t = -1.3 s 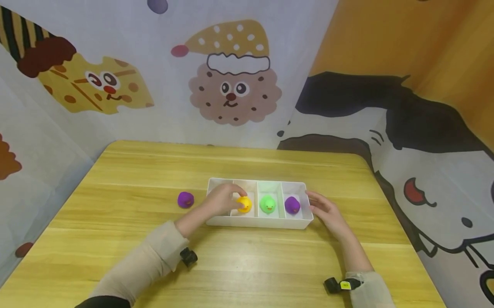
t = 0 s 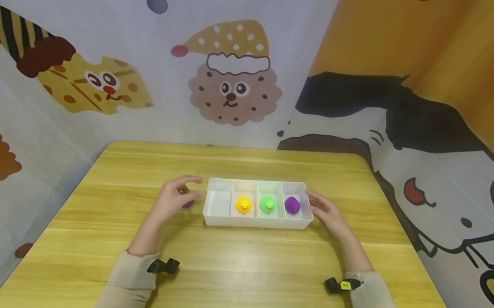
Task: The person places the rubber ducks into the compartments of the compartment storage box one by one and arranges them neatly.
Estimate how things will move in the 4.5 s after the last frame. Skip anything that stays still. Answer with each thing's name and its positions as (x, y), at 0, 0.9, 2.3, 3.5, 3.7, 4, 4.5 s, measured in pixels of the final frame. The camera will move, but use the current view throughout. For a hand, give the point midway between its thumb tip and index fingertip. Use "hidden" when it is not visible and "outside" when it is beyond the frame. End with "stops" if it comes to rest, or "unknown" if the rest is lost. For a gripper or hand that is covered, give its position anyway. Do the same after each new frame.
purple rubber duck: (186, 200) (186, 200) (187, 197) (204, 193) (206, 194) (210, 194) (216, 195)
left hand: (203, 187) (185, 195) (188, 196) (202, 193) (204, 194) (209, 194) (217, 195)

